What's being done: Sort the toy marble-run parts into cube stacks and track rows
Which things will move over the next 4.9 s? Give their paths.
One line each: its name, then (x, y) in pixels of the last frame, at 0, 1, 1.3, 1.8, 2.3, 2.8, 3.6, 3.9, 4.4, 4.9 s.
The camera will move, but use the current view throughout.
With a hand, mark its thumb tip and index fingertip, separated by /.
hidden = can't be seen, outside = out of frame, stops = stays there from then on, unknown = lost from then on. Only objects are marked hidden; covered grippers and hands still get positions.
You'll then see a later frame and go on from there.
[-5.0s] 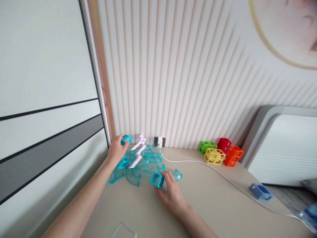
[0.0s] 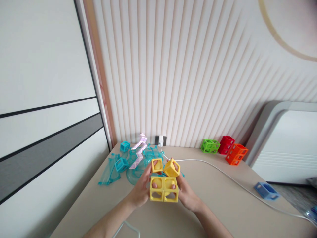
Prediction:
yellow cube frame: (157, 165) (159, 170) (158, 171) (159, 170) (157, 166) (136, 153) (134, 151) (137, 153) (136, 152) (139, 153)
yellow cube frame: (157, 189) (156, 191) (156, 191) (155, 191) (151, 184) (139, 167) (142, 167) stops
yellow cube frame: (172, 168) (172, 170) (171, 171) (171, 170) (171, 172) (179, 164) (153, 140) (150, 141) stops
yellow cube frame: (171, 190) (169, 191) (170, 191) (169, 191) (172, 197) (175, 178) (154, 156) stops
left hand: (155, 185)/(158, 159) (156, 184)/(160, 164) (157, 184)/(161, 166) (157, 183)/(161, 164) (152, 176)/(158, 161) (135, 161)/(136, 151) (144, 162)/(135, 148) (146, 162)/(136, 148) (142, 160)/(134, 148) (144, 160)/(139, 150)
right hand: (174, 186)/(170, 161) (168, 186)/(166, 165) (169, 188)/(164, 168) (173, 187)/(164, 167) (173, 181)/(165, 176) (177, 166)/(173, 164) (149, 148)/(150, 142) (147, 145)/(148, 142) (150, 140)/(149, 143) (148, 143)/(148, 143)

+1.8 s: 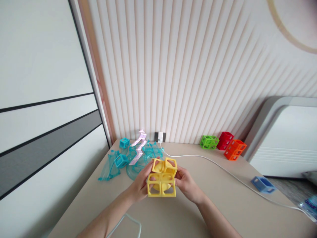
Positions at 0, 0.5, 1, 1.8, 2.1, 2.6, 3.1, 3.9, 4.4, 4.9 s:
yellow cube frame: (158, 166) (156, 162) (135, 150) (134, 148) (136, 149) (135, 149) (138, 150) (154, 154) (143, 177) (145, 174)
yellow cube frame: (155, 186) (151, 179) (138, 163) (140, 163) (142, 164) (140, 162) (141, 163) (147, 175) (124, 182) (127, 177)
yellow cube frame: (170, 166) (171, 168) (178, 160) (152, 137) (150, 138) (150, 136) (148, 138) (153, 143) stops
yellow cube frame: (168, 186) (171, 192) (174, 173) (153, 152) stops
left hand: (156, 179)/(161, 160) (151, 172)/(157, 157) (135, 158)/(136, 148) (143, 158)/(134, 145) (145, 158)/(136, 144) (141, 156)/(133, 144) (144, 157)/(139, 147) (147, 175)/(150, 162) (126, 177)/(129, 173) (127, 176)/(126, 173)
right hand: (172, 182)/(163, 163) (172, 176)/(164, 171) (176, 162)/(172, 160) (148, 145)/(149, 138) (146, 141)/(148, 138) (150, 136)/(149, 139) (147, 139)/(148, 139) (147, 157)/(146, 151) (139, 186)/(136, 175) (145, 187)/(139, 180)

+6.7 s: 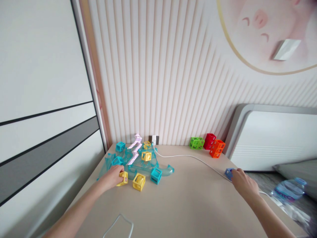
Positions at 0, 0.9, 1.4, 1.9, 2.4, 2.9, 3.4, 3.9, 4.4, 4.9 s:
blue cube frame: (230, 174) (147, 159) (139, 161) stops
green four-cube block: (197, 143) (197, 143) (197, 143) (197, 143) (194, 141) (152, 155) (152, 162) (151, 162) (150, 166) (150, 167)
left hand: (124, 178)/(122, 177) (124, 176)/(128, 174) (119, 180)/(125, 178) (122, 178)/(125, 176) (131, 157)/(132, 156) (145, 168)/(143, 154) (144, 172)/(143, 158) (142, 172)/(141, 159) (143, 173)/(141, 159) (139, 174)/(141, 160)
right hand: (234, 175)/(232, 178) (150, 163)/(149, 161) (157, 152)/(155, 151) (194, 145)/(194, 139) (189, 142)/(193, 143) (155, 166)/(156, 163) (157, 171)/(158, 170) (158, 172)/(158, 164) (156, 175)/(158, 160) (154, 178)/(158, 159)

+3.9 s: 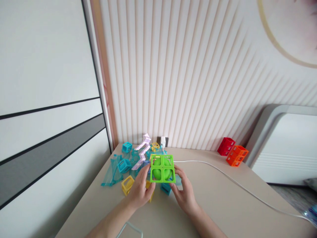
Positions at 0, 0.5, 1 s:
green four-cube block: (162, 169) (163, 174) (162, 175)
right hand: (171, 181)/(172, 173) (169, 186)/(172, 167) (167, 188)/(171, 166)

